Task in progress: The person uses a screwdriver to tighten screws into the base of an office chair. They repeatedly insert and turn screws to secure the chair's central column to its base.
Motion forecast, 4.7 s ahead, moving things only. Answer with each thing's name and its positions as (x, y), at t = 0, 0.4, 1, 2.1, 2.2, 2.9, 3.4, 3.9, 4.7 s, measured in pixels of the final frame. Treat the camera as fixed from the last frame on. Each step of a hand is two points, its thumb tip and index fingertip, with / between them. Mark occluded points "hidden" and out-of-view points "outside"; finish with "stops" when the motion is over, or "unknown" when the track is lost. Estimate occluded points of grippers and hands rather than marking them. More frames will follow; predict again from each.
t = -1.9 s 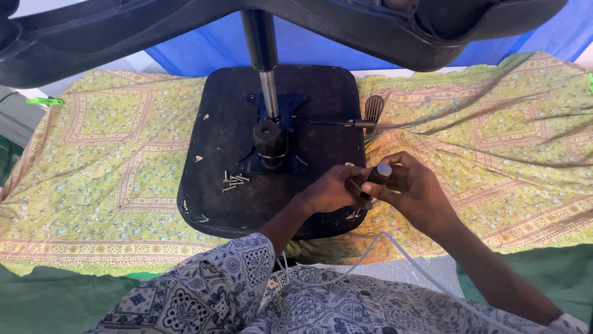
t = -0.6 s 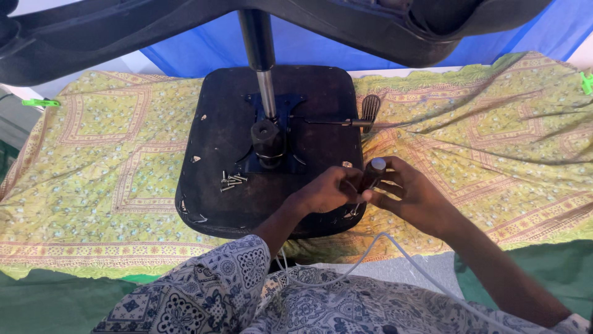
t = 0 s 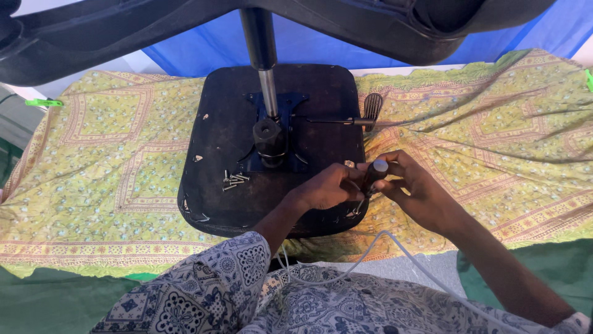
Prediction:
left hand: (363, 197)/(372, 187) (374, 204)/(372, 180) (372, 205)/(376, 188) (367, 209)/(368, 198) (372, 213)/(377, 197) (371, 211)/(379, 183) (369, 209)/(372, 192) (364, 197)/(366, 187) (371, 196)/(372, 184)
right hand: (375, 184)/(375, 166) (370, 189)/(370, 173) (371, 190)/(368, 177) (371, 199)/(374, 181) (369, 194)/(375, 179) (373, 196)/(371, 176) (370, 193)/(365, 170) (377, 186)/(377, 162) (370, 185)/(375, 165)

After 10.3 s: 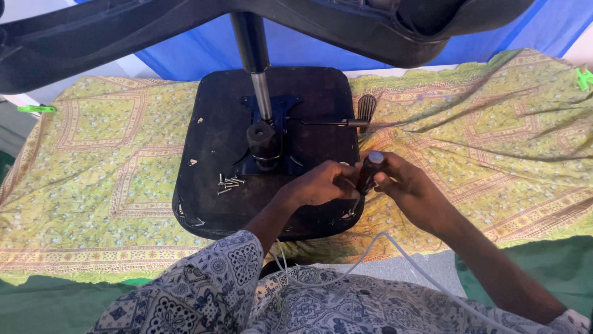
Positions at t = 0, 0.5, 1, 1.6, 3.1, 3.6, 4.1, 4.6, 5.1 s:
left hand: (355, 197)/(363, 185) (368, 206)/(364, 187) (357, 203)/(363, 187) (355, 198)/(365, 188) (359, 200)/(362, 192) (366, 200)/(365, 190) (364, 196)/(360, 184) (357, 195)/(364, 186) (368, 203)/(362, 187)
right hand: (376, 177)/(364, 161) (367, 186)/(370, 170) (370, 184)/(372, 169) (368, 178)/(363, 165) (368, 178)/(362, 165) (371, 179)/(370, 163) (368, 178)/(371, 162) (371, 177)/(365, 161) (368, 182)/(366, 166)

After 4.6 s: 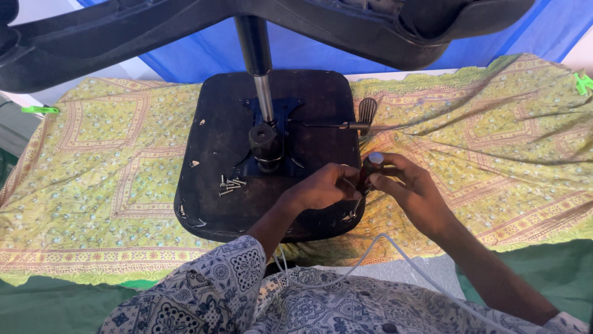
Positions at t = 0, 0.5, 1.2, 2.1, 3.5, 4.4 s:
left hand: (360, 196)/(366, 188) (371, 205)/(365, 189) (373, 207)/(366, 191) (362, 201)/(371, 187) (370, 205)/(367, 192) (373, 205)/(370, 188)

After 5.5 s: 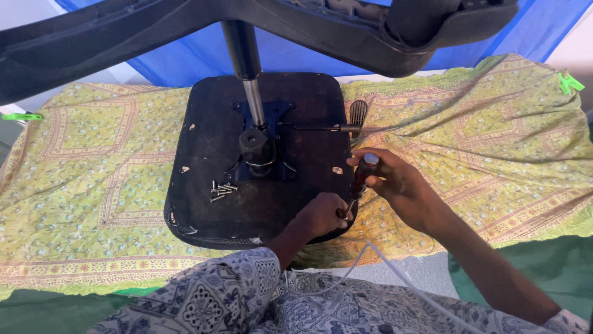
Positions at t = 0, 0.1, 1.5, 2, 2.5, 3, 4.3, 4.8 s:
screwdriver with dark red handle and silver cap: (360, 180) (361, 180) (372, 175) (367, 151) (366, 149) (359, 149) (359, 150) (355, 147)
small silver screw: (345, 218) (344, 218) hidden (223, 186) stops
left hand: (346, 227)/(349, 218) (347, 222)/(348, 218) (229, 175)/(229, 168) (322, 198)/(317, 180) (321, 210)/(318, 186) (336, 188)/(331, 172) (350, 159)/(354, 148) (355, 157)/(348, 143)
right hand: (368, 183)/(355, 156) (367, 184)/(355, 154) (384, 176)/(397, 164) (370, 152)/(381, 136) (369, 150)/(379, 131) (352, 146)/(364, 133) (361, 157)/(354, 142) (343, 154)/(351, 137)

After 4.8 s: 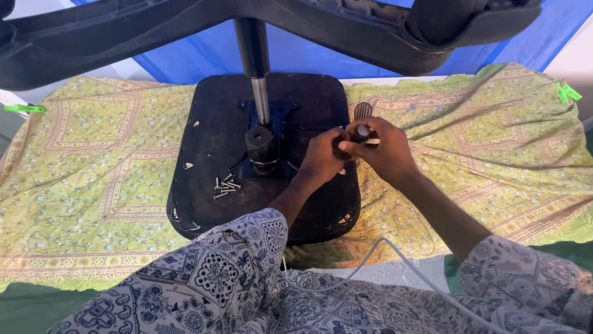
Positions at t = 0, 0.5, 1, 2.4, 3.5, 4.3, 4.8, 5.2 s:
screwdriver with dark red handle and silver cap: (355, 142) (359, 142) (358, 136) (366, 143) (363, 133) (365, 134) (365, 139) (368, 139)
left hand: (354, 153)/(348, 138) (350, 152)/(352, 142) (351, 152)/(354, 140) (363, 160)/(362, 142) (359, 146)/(362, 135) (360, 147)/(366, 134) (354, 150)/(366, 139) (367, 155)/(359, 135)
right hand: (343, 148)/(352, 132) (354, 145)/(359, 119) (361, 142)/(362, 119) (360, 147)/(367, 126) (360, 142)/(368, 123) (359, 141)/(379, 126) (368, 144)/(377, 124) (360, 138)/(376, 130)

